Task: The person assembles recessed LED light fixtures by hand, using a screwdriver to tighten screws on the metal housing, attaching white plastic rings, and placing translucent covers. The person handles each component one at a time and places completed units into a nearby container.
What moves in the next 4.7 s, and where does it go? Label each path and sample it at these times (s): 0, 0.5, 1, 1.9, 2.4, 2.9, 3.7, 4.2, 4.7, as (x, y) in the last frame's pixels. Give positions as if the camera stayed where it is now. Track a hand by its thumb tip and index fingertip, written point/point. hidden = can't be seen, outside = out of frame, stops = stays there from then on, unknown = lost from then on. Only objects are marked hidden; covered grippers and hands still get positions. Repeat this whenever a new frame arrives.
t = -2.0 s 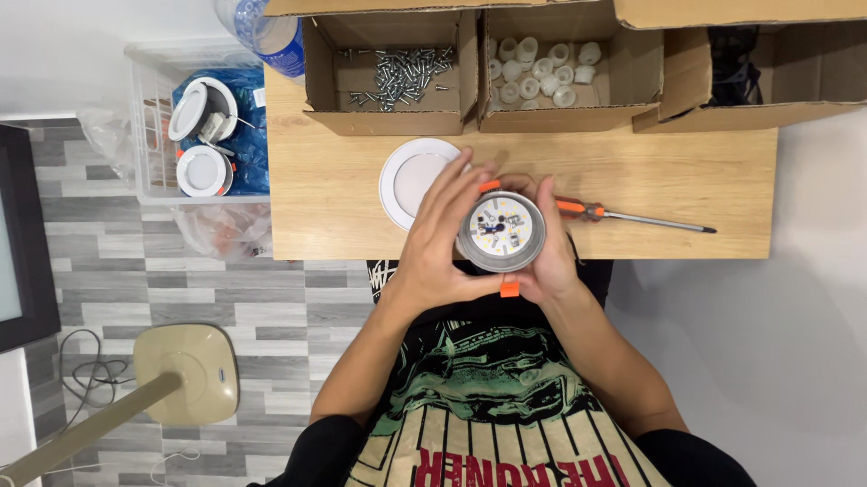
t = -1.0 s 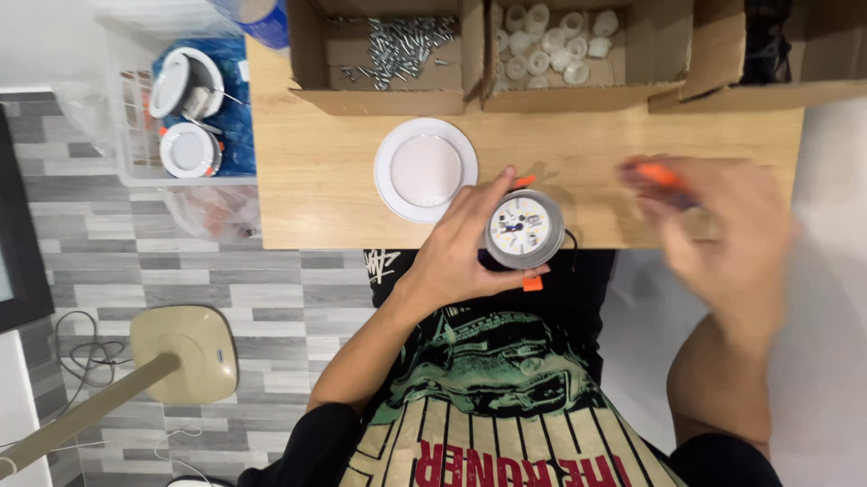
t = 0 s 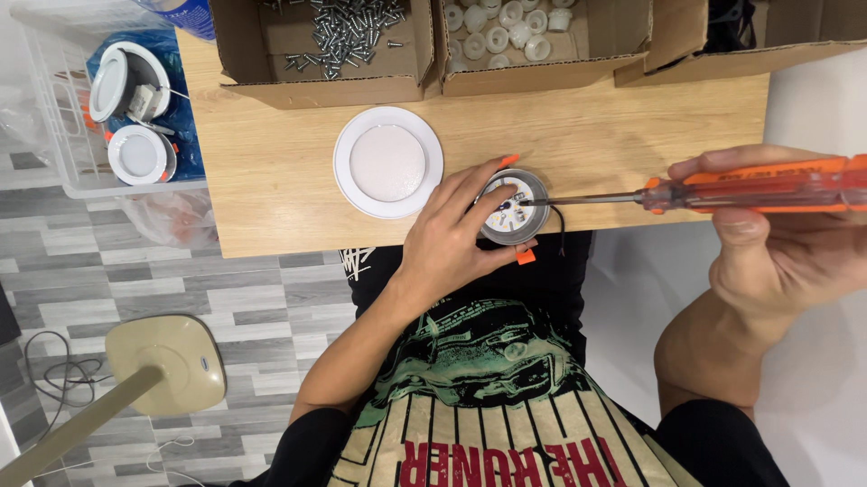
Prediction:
orange-handled screwdriver: (677, 195) (654, 200) (623, 209) (612, 228) (595, 240) (583, 246) (618, 209) (587, 226) (575, 224)
right hand: (738, 212)/(744, 180) (699, 235)/(837, 175) (713, 220)/(633, 212) (737, 221)/(644, 220) (674, 280)/(602, 245) (661, 299)/(595, 263) (738, 208)/(641, 205) (639, 271)/(598, 221) (605, 273)/(627, 233)

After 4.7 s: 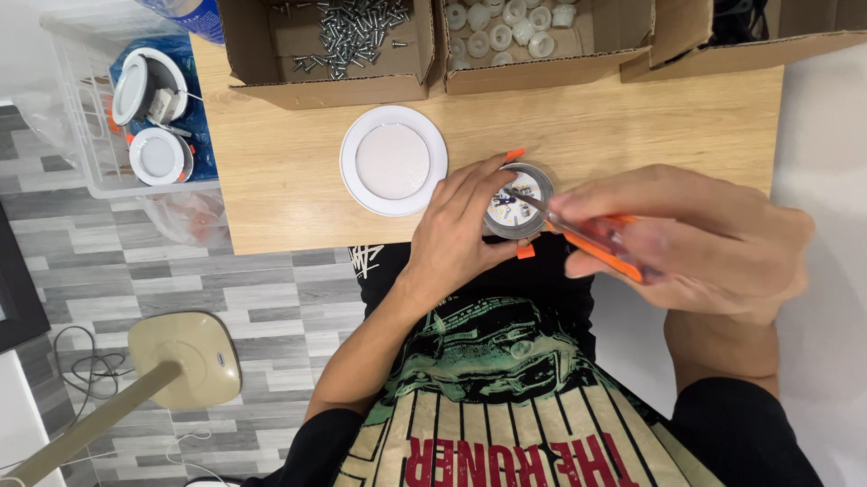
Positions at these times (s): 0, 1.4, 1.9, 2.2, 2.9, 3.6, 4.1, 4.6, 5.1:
round metal LED housing with orange clips: (518, 202) (514, 201) (516, 201) (513, 207) (500, 249) (492, 221) (495, 209) (509, 237) (504, 253)
orange-handled screwdriver: (566, 222) (631, 190) (627, 207) (603, 225) (589, 245) (575, 231) (590, 218) (605, 240) (585, 248)
left hand: (536, 245)/(514, 186) (531, 243)/(519, 180) (531, 243)/(519, 179) (529, 256)/(516, 186) (474, 278)/(512, 217) (471, 239)/(467, 185) (478, 233)/(468, 186) (497, 273)/(482, 229) (482, 271)/(470, 229)
right hand: (601, 271)/(619, 231) (554, 213)/(556, 209) (548, 235)/(560, 229) (545, 236)/(551, 222) (529, 266)/(533, 216) (516, 240)/(537, 209) (527, 225)/(555, 201) (537, 244)/(552, 207) (536, 269)/(543, 241)

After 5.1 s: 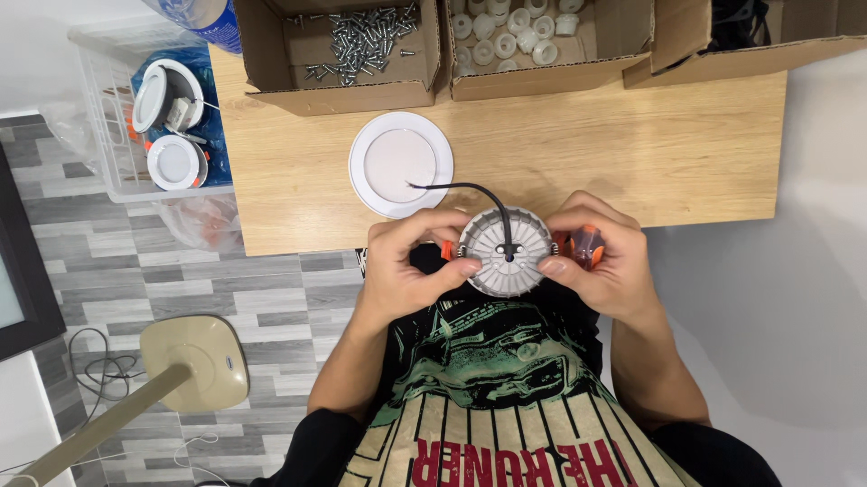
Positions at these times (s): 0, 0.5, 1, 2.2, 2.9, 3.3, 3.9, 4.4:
round metal LED housing with orange clips: (507, 252) (505, 246) (485, 240) hidden hidden hidden hidden hidden
orange-handled screwdriver: (585, 246) (590, 247) (578, 273) (622, 227) (614, 167) (620, 156) stops
white plastic ring: (401, 165) (401, 165) (401, 165) (401, 165) (403, 168) (419, 185) (453, 200) (503, 204)
translucent round cover: (401, 165) (401, 165) (401, 165) (401, 165) (404, 169) (420, 187) (453, 200) (443, 212)
left hand: (484, 269)/(474, 228) (485, 270)/(474, 227) (478, 266)/(477, 267) unknown
right hand: (538, 268)/(545, 240) (537, 264)/(544, 235) (520, 274)/(515, 249) (623, 251)/(627, 230) (522, 206)/(522, 186) (527, 198)/(523, 172) (435, 292)/(435, 237) (530, 235)/(529, 234)

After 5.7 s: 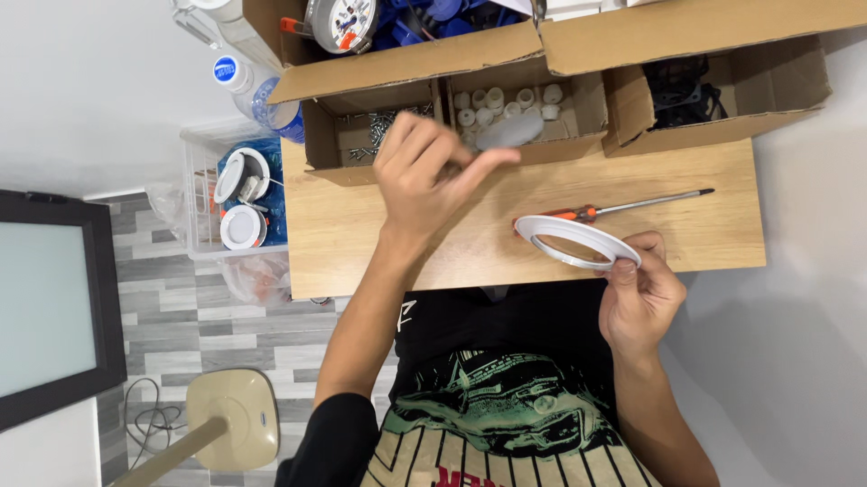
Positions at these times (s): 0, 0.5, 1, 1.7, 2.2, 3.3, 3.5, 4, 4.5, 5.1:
white plastic ring: (576, 242) (526, 258) (511, 236) (512, 245) (518, 250) (513, 235) (501, 267) (542, 210) outside outside
left hand: (507, 152)/(470, 169) (471, 245)/(482, 207) (473, 255)/(471, 238) (471, 266)/(462, 249) (475, 273)/(472, 240) (470, 262)/(467, 248) (470, 261)/(466, 248) (449, 259)/(446, 242) (450, 269)/(448, 261) (417, 286)/(417, 282)
right hand: (629, 264)/(615, 255) (568, 277)/(573, 278) (564, 263)/(582, 226) (563, 261)/(570, 236) (582, 261)/(566, 236) (558, 256)/(563, 235) (555, 261)/(554, 255) (617, 205)/(613, 196) outside (468, 188)/(453, 174)

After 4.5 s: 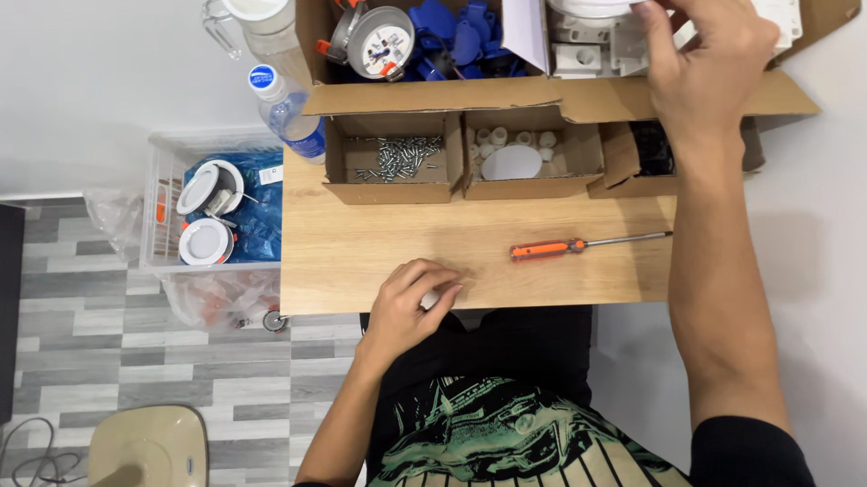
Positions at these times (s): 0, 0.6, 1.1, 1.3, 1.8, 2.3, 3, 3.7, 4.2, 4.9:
white plastic ring: (599, 7) (566, 6) hidden hidden hidden hidden hidden hidden hidden hidden
round metal LED housing with orange clips: hidden hidden hidden hidden hidden (196, 235) (351, 316) (500, 350) (504, 301) (518, 252)
white plastic ring: (203, 243) (203, 243) (203, 243) (203, 243) (203, 239) (188, 239) (323, 312) (477, 343) (483, 307) (432, 259)
translucent round cover: (203, 243) (203, 243) (203, 243) (203, 243) (202, 238) hidden hidden hidden hidden (471, 254)
left hand: (461, 293)/(460, 285) (431, 307)/(432, 303) (203, 225)/(200, 223) (184, 199)/(153, 197) (232, 233)/(175, 226) (196, 232)/(186, 224) (320, 389)/(321, 250) (497, 409)/(474, 294) (515, 364)/(469, 249) (403, 269)/(443, 215)
right hand: (654, 7)/(656, 26) (487, 217)/(478, 203) (389, 308)/(379, 295) (388, 302)/(376, 294) (389, 292)/(378, 286) (383, 295)/(376, 292) (413, 357)/(413, 307) (502, 353)/(491, 307) (506, 304)/(489, 264) (550, 242)/(519, 227)

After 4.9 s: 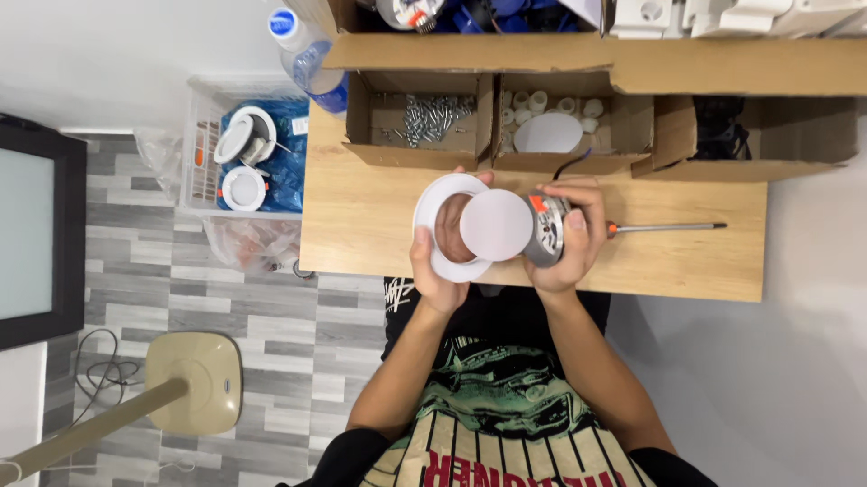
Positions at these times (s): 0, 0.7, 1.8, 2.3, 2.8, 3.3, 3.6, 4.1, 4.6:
orange-handled screwdriver: (626, 229) (626, 229) (631, 224) (700, 284) (698, 285) (660, 264) (648, 261) (617, 275) (615, 256)
round metal LED housing with orange clips: (545, 229) (556, 226) (497, 254) (522, 259) (530, 263) stops
white plastic ring: (454, 227) (410, 214) (421, 209) stops
translucent round cover: (496, 225) (511, 188) stops
left hand: (422, 235)/(470, 181) (404, 224)/(391, 194) (514, 285)/(489, 231) (532, 289)/(515, 237) (542, 293)/(525, 245) stops
right hand: (581, 221)/(550, 201) (607, 214)/(568, 196) (551, 259)/(551, 226) (675, 272)/(690, 253) (795, 316)/(772, 269) (715, 277)/(777, 227) (696, 272)/(757, 224) (669, 289)/(620, 249) (654, 245)/(622, 232)

